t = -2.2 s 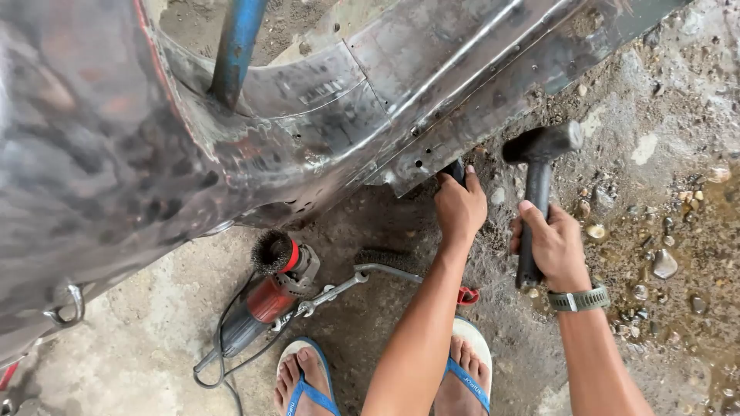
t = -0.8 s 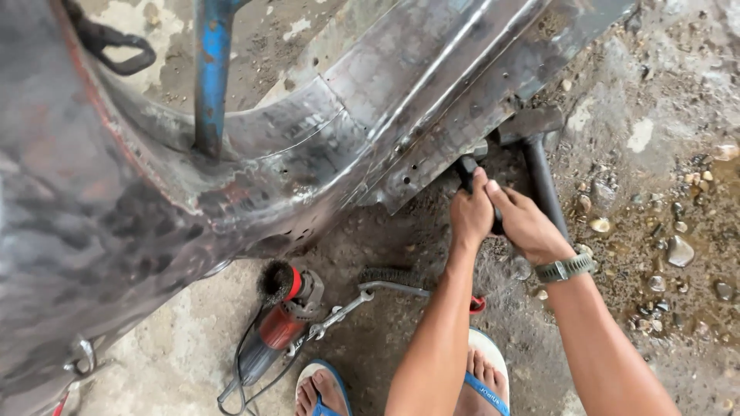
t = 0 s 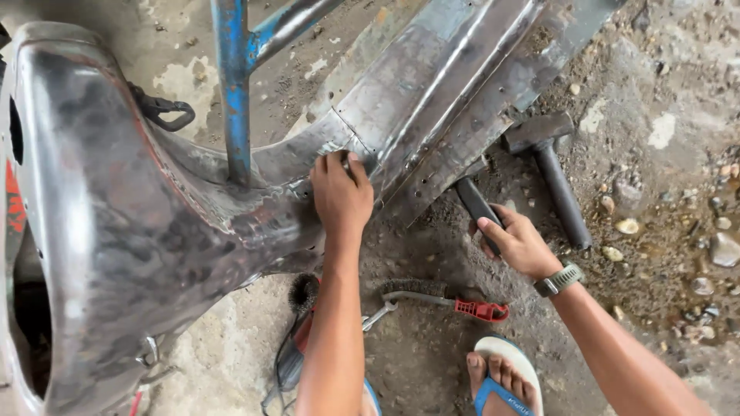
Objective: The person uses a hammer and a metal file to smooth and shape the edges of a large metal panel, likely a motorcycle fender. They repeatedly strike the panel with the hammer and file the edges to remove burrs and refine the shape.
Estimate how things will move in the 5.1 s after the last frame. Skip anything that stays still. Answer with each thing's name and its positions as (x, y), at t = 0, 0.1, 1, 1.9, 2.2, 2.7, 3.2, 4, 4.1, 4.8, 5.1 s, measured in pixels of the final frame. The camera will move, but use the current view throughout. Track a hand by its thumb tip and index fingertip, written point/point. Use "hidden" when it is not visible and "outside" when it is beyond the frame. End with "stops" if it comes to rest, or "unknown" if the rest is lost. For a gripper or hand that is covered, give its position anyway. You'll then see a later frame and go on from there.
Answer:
small hammer with black grip: (472, 199) (474, 197) (464, 190) (474, 185) (470, 197) (474, 187) (455, 202) (476, 209) stops
wire brush with red handle: (442, 300) (442, 300) (442, 300) (442, 300) (442, 300) (442, 300) (442, 300) (442, 300) (442, 300) (494, 167) (409, 239)
bare metal scooter body frame: (272, 225) (271, 226) (270, 225) (263, 220) (267, 224) (264, 223) (269, 217) (263, 228) (263, 226) (260, 223) (240, 237)
left hand: (349, 157)/(346, 157) (355, 157)/(344, 157) (364, 157)/(350, 162) (372, 160)/(350, 160) (372, 161)/(353, 163) (371, 157)/(350, 158) (372, 157)/(357, 159) (369, 149)/(359, 153) (369, 145)/(357, 150) (351, 134)/(341, 134) (345, 140)/(343, 139)
right hand: (483, 222)/(474, 214) (486, 221)/(476, 222) (474, 211)/(469, 217) (485, 212)/(484, 219) (489, 216)/(485, 227) (489, 207)/(487, 222) (475, 219)/(466, 213) (494, 229)/(503, 214) (497, 240)/(514, 224) (495, 198)/(477, 201) (420, 269)/(420, 282)

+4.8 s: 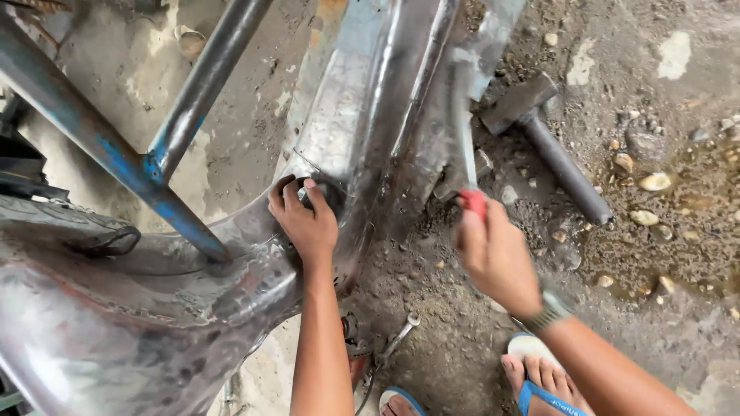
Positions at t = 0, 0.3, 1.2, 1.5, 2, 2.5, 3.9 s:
wire brush with red handle: (468, 168) (404, 259) (411, 209) (393, 293) (383, 255) (391, 238) (434, 305)
bare metal scooter body frame: (260, 280) (256, 299) (270, 285) stops
left hand: (306, 182)/(302, 180) (303, 190)/(306, 185) (310, 185)/(305, 178) (312, 185)/(307, 179) (315, 184)/(313, 181) (319, 183)/(314, 178) (321, 177)/(309, 178)
right hand: (470, 210)/(458, 212) (416, 295)/(421, 306) (448, 236)/(437, 249) (425, 328)/(428, 335) (406, 294)/(410, 297) (414, 278)/(418, 276) (458, 296)/(471, 278)

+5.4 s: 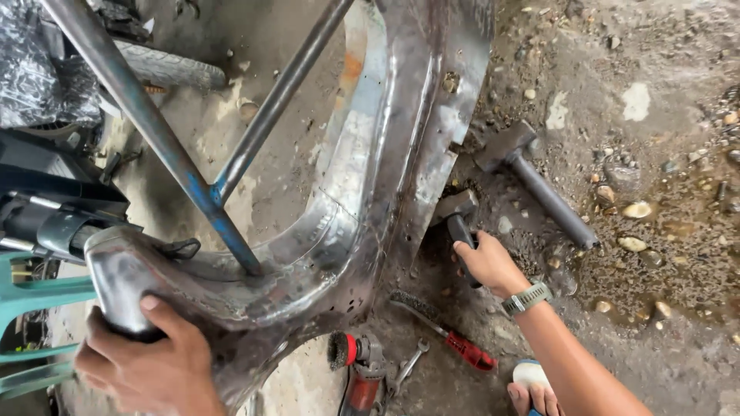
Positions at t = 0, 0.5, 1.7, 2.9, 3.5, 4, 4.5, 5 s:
small hammer with black grip: (460, 229) (460, 228) (456, 217) (433, 201) (439, 194) (435, 193) (434, 195) (427, 209)
bare metal scooter body frame: (289, 298) (290, 288) (276, 273) (259, 267) (250, 264) (244, 259) stops
left hand: (141, 296)/(93, 313) (122, 263)/(94, 290) (110, 229)/(97, 260) (90, 206)/(79, 250) (81, 199)/(78, 243) (70, 194)/(71, 241) (77, 195)/(62, 241) (77, 205)/(60, 246)
right hand: (456, 243)/(462, 255) (458, 240)/(461, 247) (448, 225)/(448, 238) (430, 207)/(421, 218) (440, 200)/(431, 212) (434, 197)/(429, 213) (434, 199)/(428, 215) (427, 212)/(419, 229)

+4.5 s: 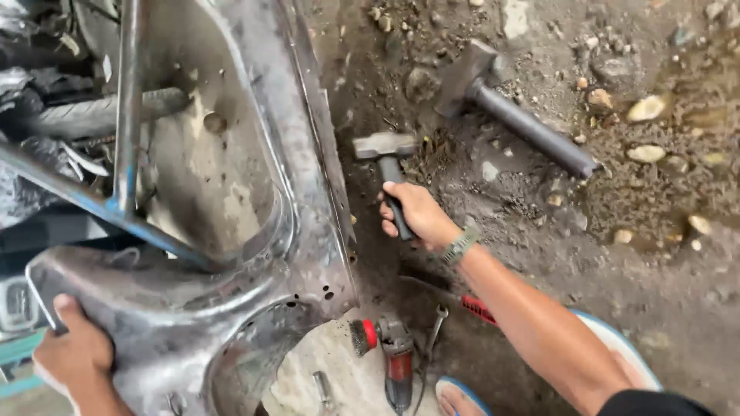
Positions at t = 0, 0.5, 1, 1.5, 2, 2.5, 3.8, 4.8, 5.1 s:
small hammer with black grip: (391, 173) (392, 189) (377, 163) (380, 148) (390, 140) (404, 143) (469, 229) (484, 245) (486, 245)
bare metal scooter body frame: (245, 289) (246, 291) (244, 292) (247, 294) (245, 293) (260, 277) (282, 311) (249, 353) (238, 365)
left hand: (60, 295)/(75, 332) (63, 304)/(75, 336) (60, 300)/(81, 338) (61, 303)/(84, 335) (56, 301)/(79, 333) (64, 293)/(78, 324) (144, 365)/(101, 394) outside outside
right hand: (386, 184)/(384, 203) (388, 197)/(383, 217) (374, 174)/(371, 196) (374, 159)/(365, 173) (385, 151)/(377, 170) (396, 163)/(403, 176) (460, 258)/(470, 275) (481, 274)/(508, 273) (493, 278)/(514, 264)

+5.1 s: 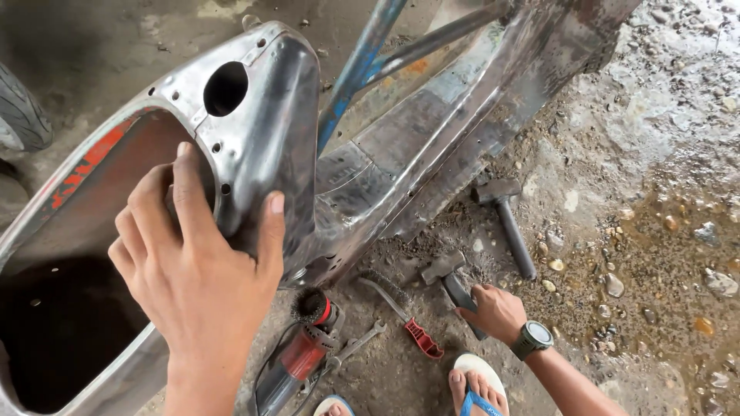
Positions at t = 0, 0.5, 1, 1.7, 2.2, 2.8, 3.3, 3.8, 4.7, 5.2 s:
wire brush with red handle: (402, 315) (402, 315) (402, 315) (402, 315) (402, 315) (402, 315) (400, 316) (464, 243) (459, 178) (447, 185)
bare metal scooter body frame: (330, 222) (328, 218) (327, 221) (327, 221) (327, 221) (327, 221) (326, 217) (294, 216) (325, 219) (332, 218)
left hand: (276, 191)/(186, 151) (288, 200)/(208, 160) (408, 267)/(444, 285) (400, 287)/(452, 288) (438, 303)/(455, 310) (314, 306)/(327, 296) (240, 254)/(197, 236) (345, 279)/(348, 259) (340, 245)/(334, 225) (345, 243)/(343, 206)
right hand: (458, 310)/(479, 305) (506, 237)/(532, 234) (460, 300)/(459, 274) (508, 268)/(502, 254) (468, 297)/(476, 284) (455, 312)/(467, 291) (405, 350)/(417, 327) (499, 246)/(508, 246) (462, 171)/(485, 174) (453, 180)/(474, 184)

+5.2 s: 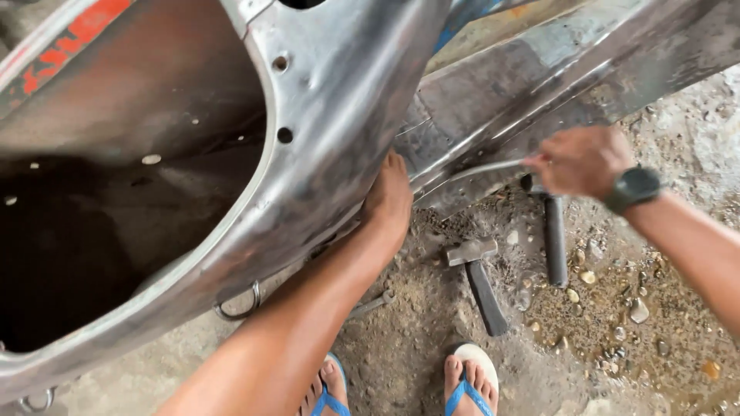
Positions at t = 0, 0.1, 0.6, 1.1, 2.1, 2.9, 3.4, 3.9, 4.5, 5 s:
wire brush with red handle: (509, 164) (460, 193) (485, 161) (473, 183) (501, 177) (497, 190) (500, 176) (479, 167) (527, 154) (469, 174)
bare metal scooter body frame: (368, 173) (359, 170) (357, 165) (366, 162) (361, 161) (354, 161) stops
left hand: (378, 206)/(384, 162) (381, 201)/(383, 167) (382, 191)/(378, 174) (384, 189)/(383, 175) (391, 193)/(383, 160) (390, 182)/(380, 169) (391, 185)/(381, 169) (390, 187)/(376, 169) (388, 185)/(371, 176) (392, 186)/(379, 178)
right hand: (524, 162)/(546, 172) (504, 181)/(504, 188) (503, 166)/(531, 170) (492, 182)/(522, 180) (517, 169)/(554, 187) (509, 183)/(541, 183) (506, 171)/(538, 175) (488, 162)/(534, 165) (518, 153)/(560, 154) (477, 174)/(507, 167)

